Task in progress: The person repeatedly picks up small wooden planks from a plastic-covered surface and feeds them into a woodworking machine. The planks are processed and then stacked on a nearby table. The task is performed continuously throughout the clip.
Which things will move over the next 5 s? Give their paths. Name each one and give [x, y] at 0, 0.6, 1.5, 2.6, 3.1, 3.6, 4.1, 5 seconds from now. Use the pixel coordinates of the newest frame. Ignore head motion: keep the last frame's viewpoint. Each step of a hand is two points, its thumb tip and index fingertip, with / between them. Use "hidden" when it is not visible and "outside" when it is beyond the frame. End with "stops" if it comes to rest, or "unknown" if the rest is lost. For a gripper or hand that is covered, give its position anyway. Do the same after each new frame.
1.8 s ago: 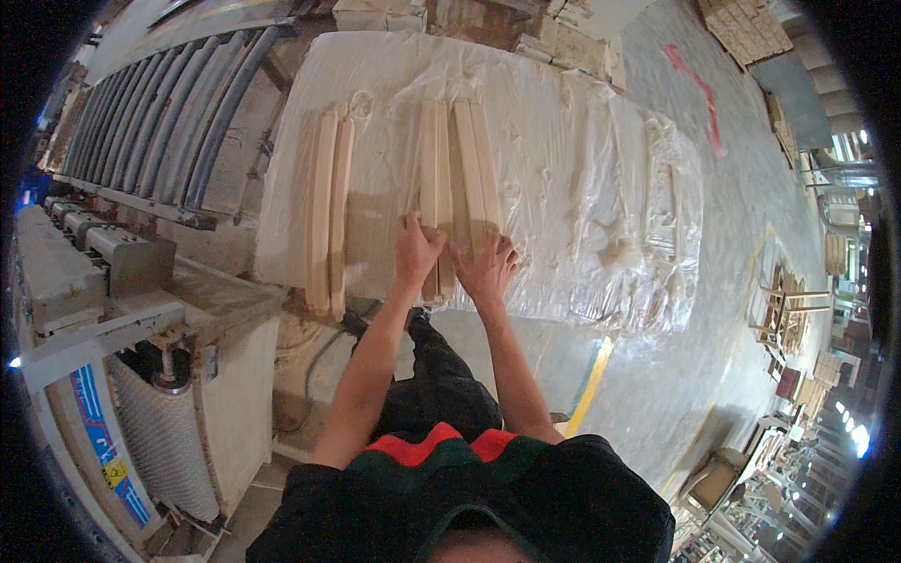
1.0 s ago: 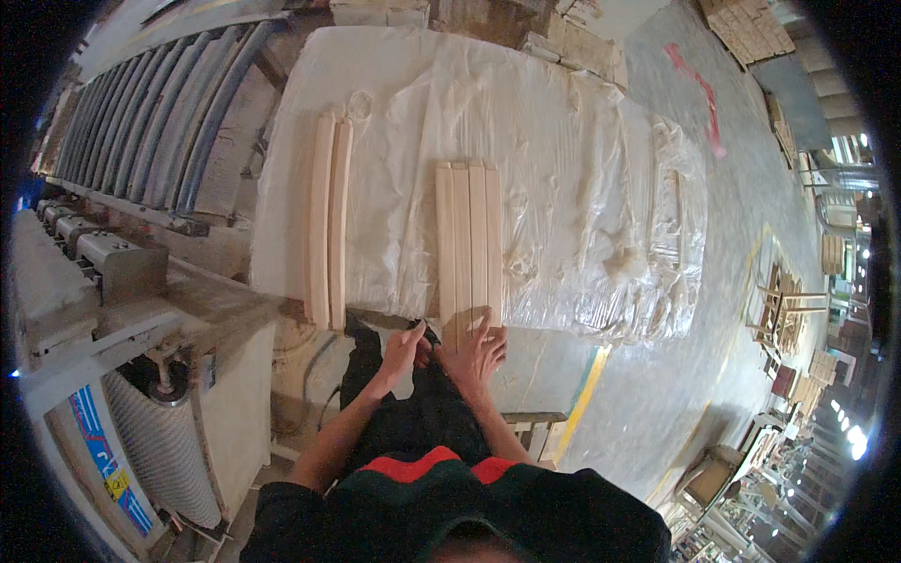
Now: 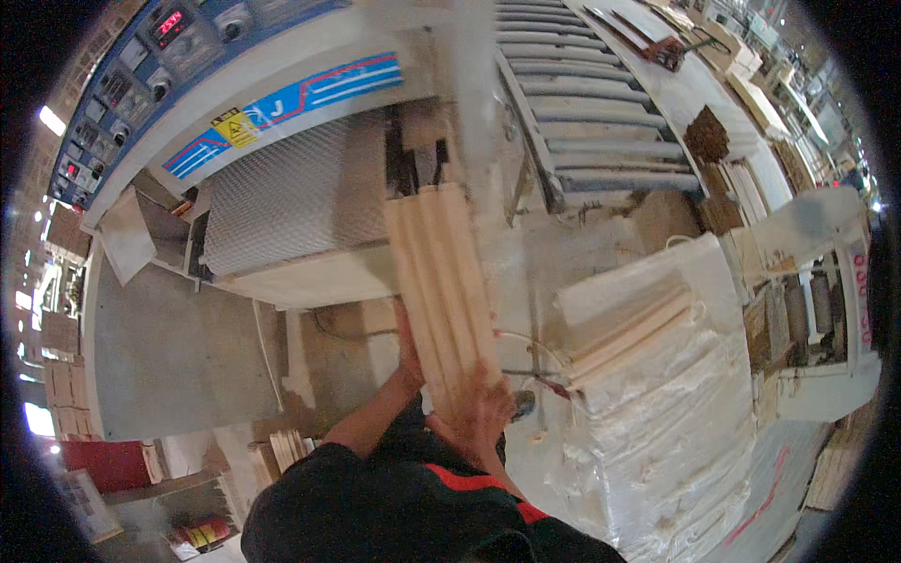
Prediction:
bunch of wooden planks: [443, 296] [345, 200] [345, 180] [327, 145] stops
bunch of wooden planks: [631, 335] [631, 335] [631, 335] [628, 331] [630, 327] [629, 318] [630, 317] [615, 320]
left hand: [392, 300]/[454, 293] [323, 272]/[354, 253] [319, 232]/[349, 220] [552, 340]/[546, 335] [574, 354]/[565, 337] [566, 336]/[559, 316] [570, 323]/[566, 310] [552, 331]/[549, 336]
right hand: [440, 417]/[488, 366] [318, 270]/[356, 226] [318, 236]/[353, 205] [581, 359]/[586, 371] [593, 362]/[594, 369] [595, 348]/[610, 362] [581, 340]/[611, 359] [585, 354]/[600, 358]

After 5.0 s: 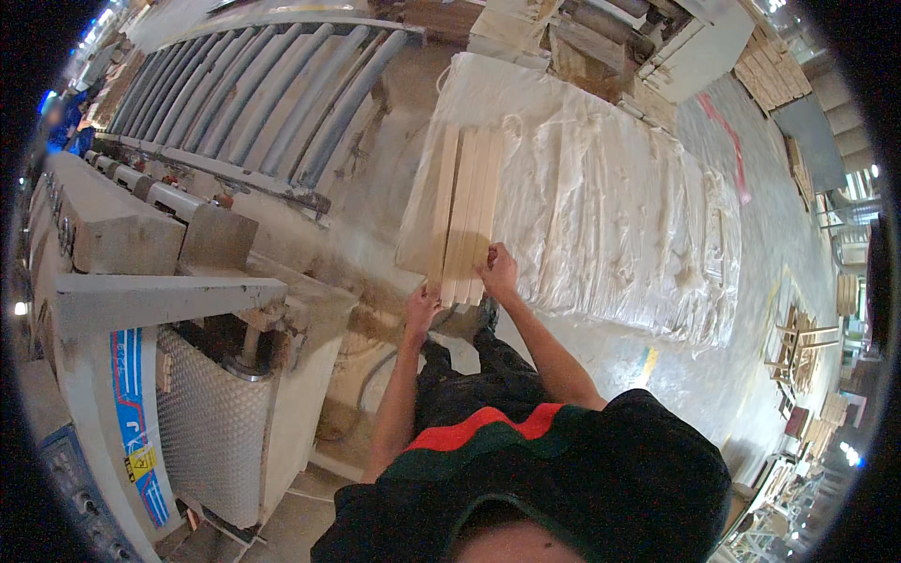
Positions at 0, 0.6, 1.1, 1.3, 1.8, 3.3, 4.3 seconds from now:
bunch of wooden planks: [466, 214] [468, 232] [427, 344] [322, 436] [234, 461] [192, 433] [194, 424]
left hand: [434, 284]/[438, 284] [423, 304]/[453, 313] [412, 340]/[451, 330] [325, 418]/[342, 375] [293, 461]/[293, 426] [250, 427]/[240, 402] [399, 513]/[396, 500]
right hand: [476, 263]/[489, 251] [449, 311]/[501, 280] [462, 416]/[495, 365] [429, 451]/[424, 397] [301, 464]/[288, 419] [245, 435]/[223, 395] [351, 462]/[339, 456]

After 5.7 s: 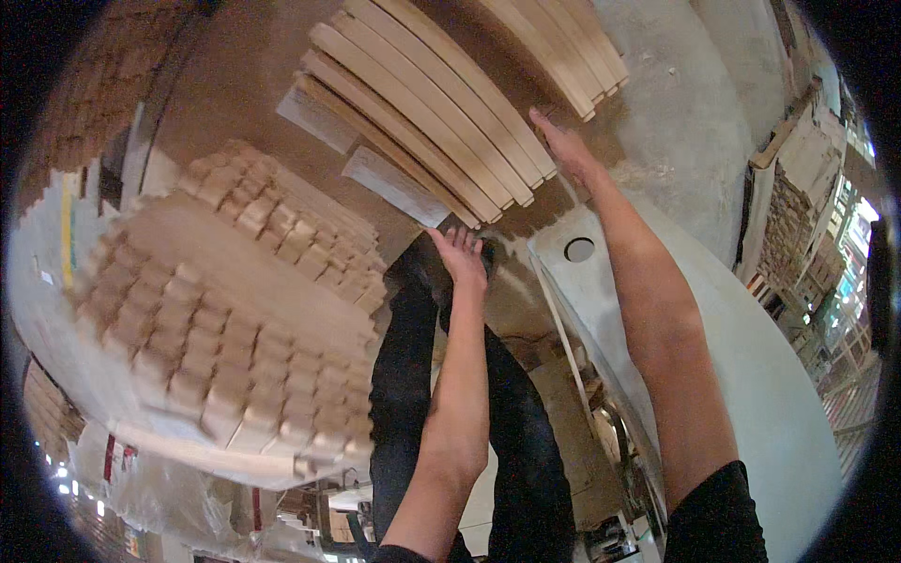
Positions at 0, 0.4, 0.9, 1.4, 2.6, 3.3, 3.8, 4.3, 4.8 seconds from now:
large bundle of wooden planks: [427, 106] [439, 130] [438, 140] [454, 152] [443, 92] hidden outside outside [279, 553]
left hand: [427, 228]/[450, 227] [462, 215]/[485, 212] [462, 216]/[468, 208] [493, 224]/[474, 211] [469, 197]/[429, 155] unknown
right hand: [532, 115]/[539, 131] [538, 124]/[523, 130] [524, 141]/[508, 156] [521, 123]/[498, 136] [586, 118]/[560, 127] unknown

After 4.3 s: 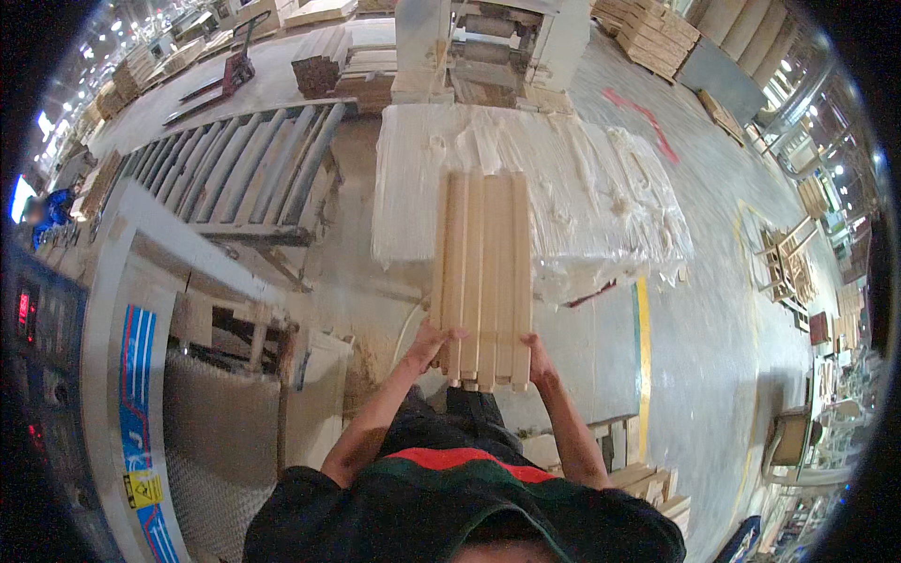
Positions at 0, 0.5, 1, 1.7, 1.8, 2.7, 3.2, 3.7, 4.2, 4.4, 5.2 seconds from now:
large bundle of wooden planks: [484, 274] [436, 217] [440, 213] [430, 209] stops
bunch of wooden planks: hidden hidden hidden [529, 188] [531, 188] [529, 182] [533, 188] [528, 185] [525, 194] [527, 198] [345, 378]
left hand: [463, 334]/[456, 314] [430, 243]/[423, 247] [432, 236]/[391, 242] [480, 230]/[454, 206] [478, 231]/[459, 205] [513, 230]/[507, 212] [520, 233]/[513, 216] [519, 237]/[508, 225] [505, 274]/[505, 280] [498, 297]/[503, 307] [348, 409]/[358, 365]
right hand: [524, 333]/[508, 333] [465, 249]/[463, 253] [477, 238]/[487, 243] [531, 238]/[550, 233] [532, 230]/[547, 229] [535, 220]/[545, 210] [539, 228]/[552, 220] [525, 241]/[537, 229] [513, 281]/[550, 251] [516, 284]/[552, 251] [448, 415]/[414, 354]

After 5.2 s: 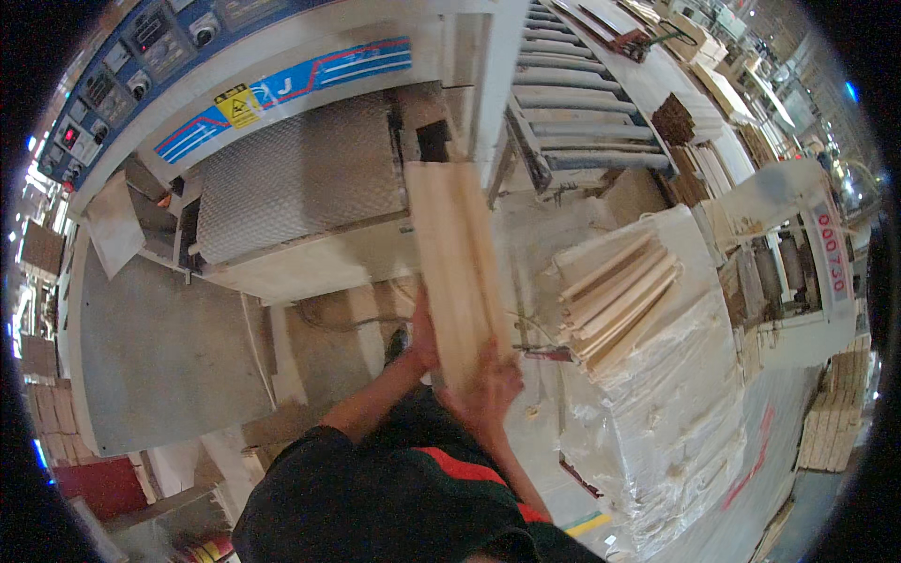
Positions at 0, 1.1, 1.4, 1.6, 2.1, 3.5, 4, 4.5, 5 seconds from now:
bunch of wooden planks: [459, 274] [324, 151] [328, 144] [327, 148] [357, 132] [357, 132] hidden hidden hidden
bunch of wooden planks: hidden hidden hidden hidden hidden [667, 370] [658, 387] stops
left hand: [418, 286]/[465, 283] [327, 221]/[358, 213] [323, 216]/[359, 215] [320, 212]/[358, 208] [448, 263]/[463, 274] [597, 333]/[595, 296] [593, 321]/[595, 286] [605, 323]/[619, 285] [624, 346]/[630, 320]
right hand: [444, 385]/[498, 334] [324, 213]/[362, 174] [324, 198]/[365, 164] [346, 204]/[376, 176] [606, 335]/[624, 357] [635, 402]/[640, 406] [638, 423]/[645, 425] [607, 334]/[616, 334] [628, 338]/[620, 334]

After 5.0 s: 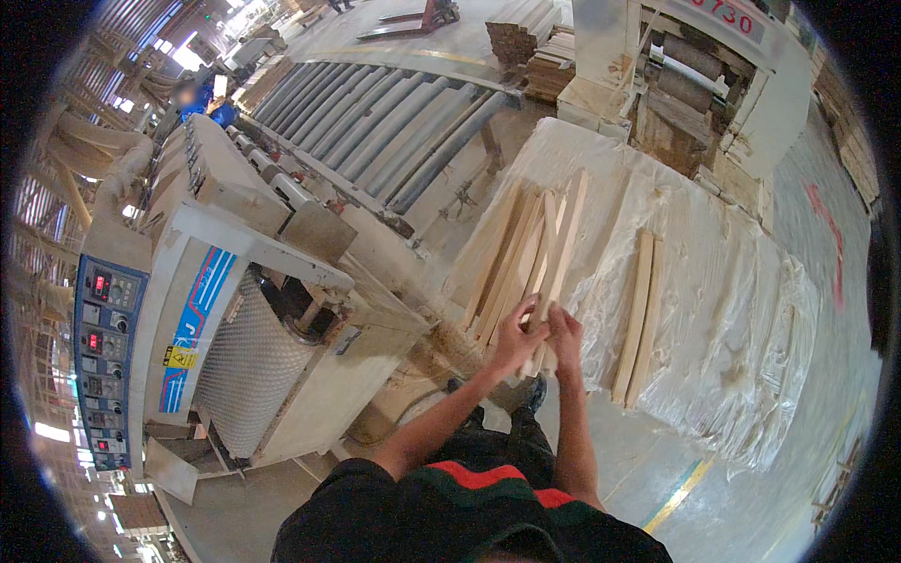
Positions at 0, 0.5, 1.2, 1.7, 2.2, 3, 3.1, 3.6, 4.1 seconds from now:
bunch of wooden planks: [641, 318] [646, 316] [637, 318] [617, 372] [567, 357] [270, 369] [258, 364] [250, 346] [243, 340]
left hand: [546, 328]/[536, 296] [597, 345]/[589, 317] [588, 349]/[597, 357] [568, 377]/[582, 398] [523, 369]/[568, 378] [280, 407]/[299, 383] [280, 417]/[296, 392] [282, 404]/[298, 378] [275, 395]/[289, 370]
right hand: [553, 311]/[548, 309] [663, 357]/[668, 345] [599, 376]/[651, 368] [557, 440]/[611, 431] [525, 465]/[583, 437] [292, 425]/[295, 379] [281, 417]/[281, 372] [269, 388]/[267, 350] [327, 396]/[333, 378]

